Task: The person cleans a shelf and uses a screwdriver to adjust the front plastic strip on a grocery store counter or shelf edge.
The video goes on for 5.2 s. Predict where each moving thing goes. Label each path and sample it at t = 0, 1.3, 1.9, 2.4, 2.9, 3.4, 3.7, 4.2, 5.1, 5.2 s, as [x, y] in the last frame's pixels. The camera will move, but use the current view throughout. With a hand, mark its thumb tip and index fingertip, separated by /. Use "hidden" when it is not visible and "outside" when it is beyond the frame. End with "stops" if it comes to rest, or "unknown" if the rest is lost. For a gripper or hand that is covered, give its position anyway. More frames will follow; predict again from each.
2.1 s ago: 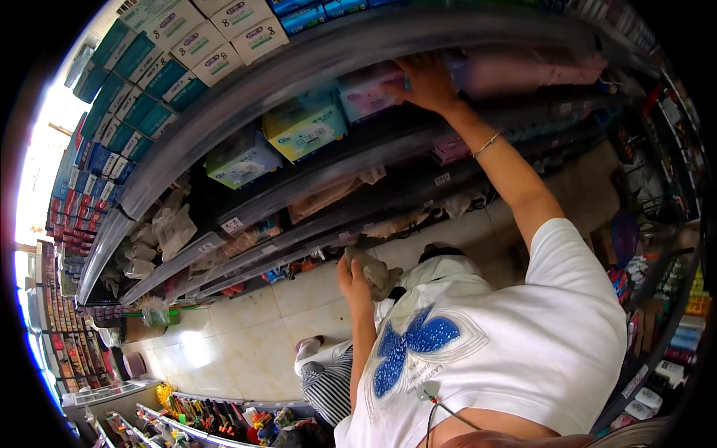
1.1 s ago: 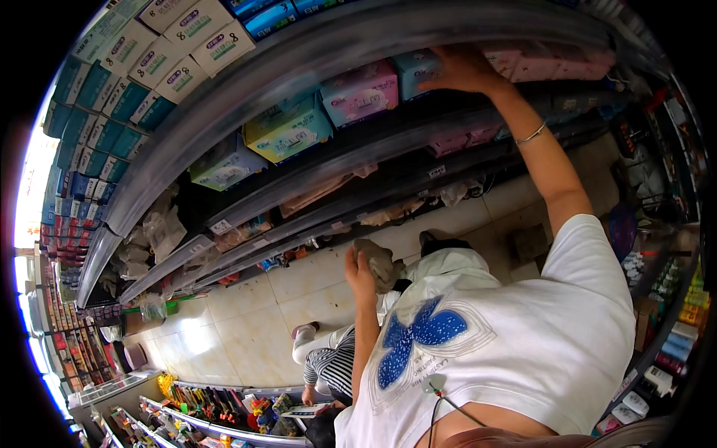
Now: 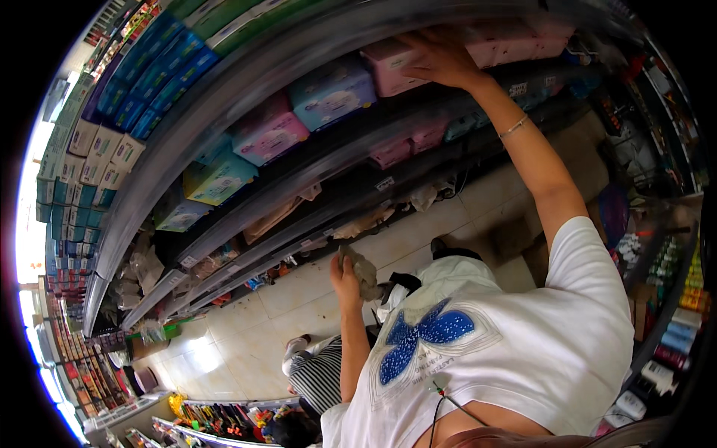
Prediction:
gray-brown cleaning cloth: [363, 274] [420, 237] [417, 238] [323, 288] [255, 342] [201, 322] [185, 315] [153, 291] stops
white wet wipes pack: hidden hidden hidden [139, 254] [139, 254] [139, 254] [139, 254] [143, 256] [175, 211] hidden
left hand: [346, 257]/[343, 250] [403, 220]/[395, 217] [399, 227]/[393, 225] [298, 301]/[285, 292] [268, 334]/[255, 326] [200, 323]/[201, 318] [183, 313]/[185, 308] [159, 295]/[148, 289] stops
right hand: [408, 68]/[397, 33] [459, 61]/[461, 34] [452, 110]/[445, 99] [343, 284]/[318, 263] [262, 336]/[258, 328] [174, 218]/[169, 211] [164, 230]/[157, 224] [143, 260]/[140, 241] [176, 210]/[171, 200] [176, 202]/[170, 192]

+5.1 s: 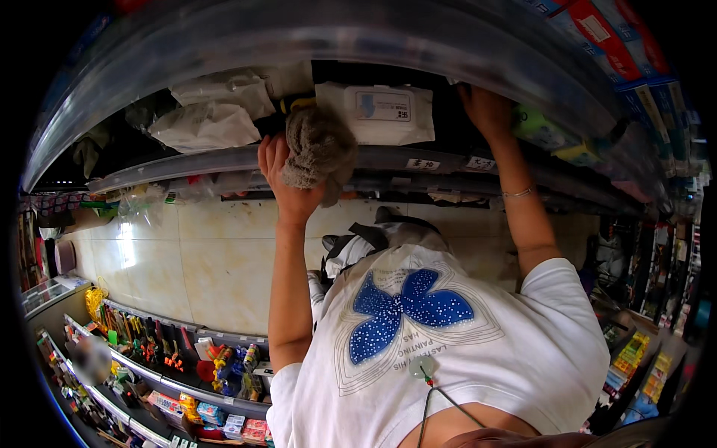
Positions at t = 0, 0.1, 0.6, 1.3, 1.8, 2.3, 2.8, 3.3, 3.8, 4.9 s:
gray-brown cleaning cloth: [319, 149] [317, 150] [320, 149] [325, 148] [327, 146] [321, 165] [317, 160] [324, 149] [320, 151] [314, 137]
yellow and black screwdriver: [299, 103] [299, 103] [299, 103] [299, 103] [299, 103] [299, 103] [299, 103] [299, 103] [299, 103] [451, 225]
white wet wipes pack: [378, 113] [378, 113] [378, 113] [475, 76] [451, 65] [446, 70] [446, 70] hidden hidden hidden
white wet wipes pack: [205, 127] [205, 127] [205, 127] [205, 127] [205, 127] [201, 130] [199, 114] [454, 105] [446, 98] [458, 99]
left hand: [327, 164]/[305, 134] [325, 165]/[302, 137] [327, 164]/[306, 135] [323, 163]/[312, 135] [328, 162]/[314, 134] [329, 162]/[316, 136] [328, 162]/[314, 134] [325, 164]/[309, 134] [319, 164]/[307, 136] [314, 149]/[290, 120]
right hand: [460, 82]/[468, 68] [455, 71]/[465, 57] [418, 96]/[426, 67] [488, 90]/[497, 61] [455, 79]/[464, 56] [224, 135]/[215, 88] [238, 104]/[234, 88] [484, 110]/[490, 86] [456, 120]/[449, 89] [427, 191]/[450, 192]

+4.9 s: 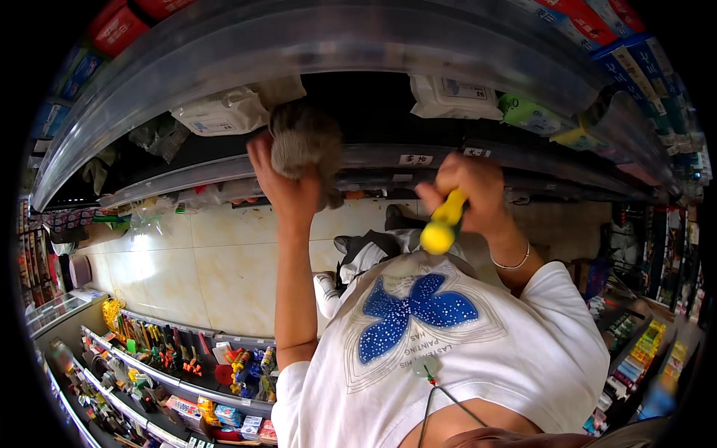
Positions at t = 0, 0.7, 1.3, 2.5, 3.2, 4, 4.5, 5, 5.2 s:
gray-brown cleaning cloth: [306, 143] [365, 119] hidden [364, 161] [335, 182] [190, 276] [134, 276] [76, 248] [43, 217]
yellow and black screwdriver: [445, 221] [441, 129] hidden [364, 98] [338, 179] [175, 240] [132, 251] [125, 249] [133, 242]
white wet wipes pack: [222, 113] [222, 113] [222, 113] [235, 119] stops
left hand: [307, 154]/[281, 129] [368, 127]/[348, 110] [408, 186]/[388, 139] [285, 139]/[238, 129] [343, 203]/[310, 165] [168, 263]/[174, 249] [125, 269]/[129, 249] [74, 256]/[70, 248] [49, 218]/[33, 224]
right hand: [420, 188]/[443, 187] [446, 135]/[434, 99] [408, 174]/[405, 121] [365, 109]/[376, 88] [336, 164]/[331, 153] [190, 249]/[184, 232] [146, 256]/[139, 244] [139, 255]/[135, 240] [149, 249]/[144, 230]

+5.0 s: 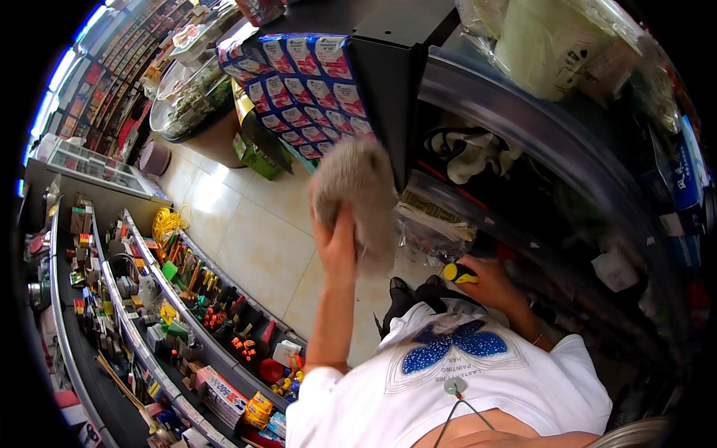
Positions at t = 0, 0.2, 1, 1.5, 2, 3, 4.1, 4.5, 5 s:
gray-brown cleaning cloth: [357, 196] [348, 86] [358, 99] [330, 198] [275, 74] [199, 217] [214, 166] [225, 168] [272, 240]
yellow and black screwdriver: [459, 273] [466, 270] [367, 278] [355, 319] [348, 342] [227, 229] [248, 224] [237, 290] [261, 327]
left hand: [344, 203]/[326, 178] [347, 100]/[313, 65] [351, 109]/[351, 87] [321, 184]/[330, 164] [290, 107]/[272, 77] [195, 221]/[210, 215] [216, 172]/[221, 171] [227, 167]/[231, 169] [269, 244]/[278, 249]
right hand: [454, 285]/[454, 264] [460, 283]/[465, 261] [355, 281]/[369, 272] [343, 318]/[356, 314] [337, 338]/[351, 338] [223, 235]/[228, 226] [237, 225]/[247, 231] [229, 283]/[229, 296] [258, 318]/[259, 325]

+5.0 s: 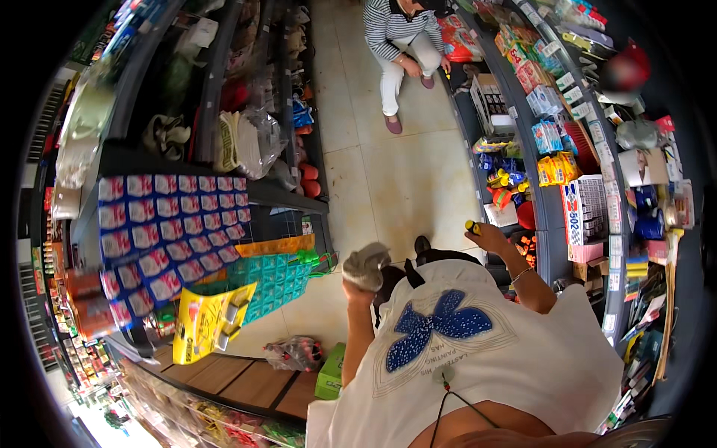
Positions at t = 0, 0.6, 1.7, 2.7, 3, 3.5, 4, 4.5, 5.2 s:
gray-brown cleaning cloth: [365, 267] [330, 119] [296, 8] outside outside outside outside outside outside
yellow and black screwdriver: [473, 227] [440, 165] outside outside outside outside outside outside outside
left hand: [372, 266]/[371, 255] [319, 114]/[325, 108] [288, 7]/[295, 4] outside outside outside outside outside outside
right hand: [465, 234]/[474, 233] [436, 171]/[444, 174] outside/[363, 3] outside outside outside outside outside outside

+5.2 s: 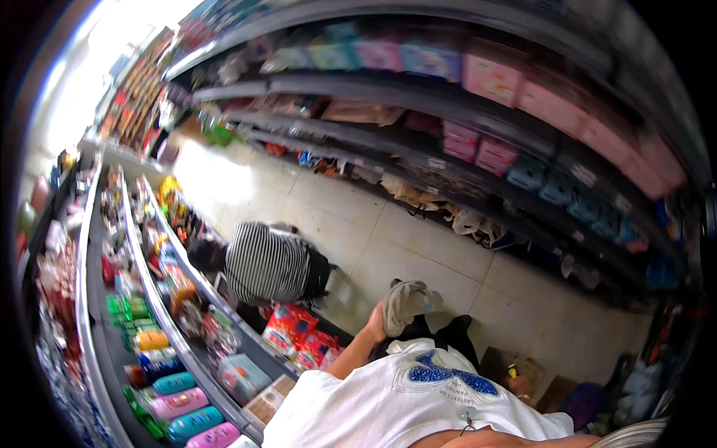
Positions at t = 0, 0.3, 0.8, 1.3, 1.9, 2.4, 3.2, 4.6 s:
gray-brown cleaning cloth: [406, 305] [358, 292] [295, 225] [251, 186] [208, 186] [187, 202] [175, 158] [219, 85]
small square wooden stool: [510, 372] [488, 328] [437, 242] hidden hidden hidden [212, 157] [203, 135]
left hand: [394, 296]/[409, 294] [350, 283]/[366, 284] [283, 218]/[294, 213] [242, 189]/[252, 184] [201, 192]/[207, 185] [182, 206]/[186, 201] [172, 161]/[176, 159] [219, 82]/[221, 84]
right hand: [507, 375]/[515, 376] [488, 340]/[498, 339] [433, 262]/[442, 262] [367, 171]/[376, 171] [305, 149]/[313, 147] [253, 153]/[262, 150] [213, 167]/[220, 168] [199, 141]/[201, 146]

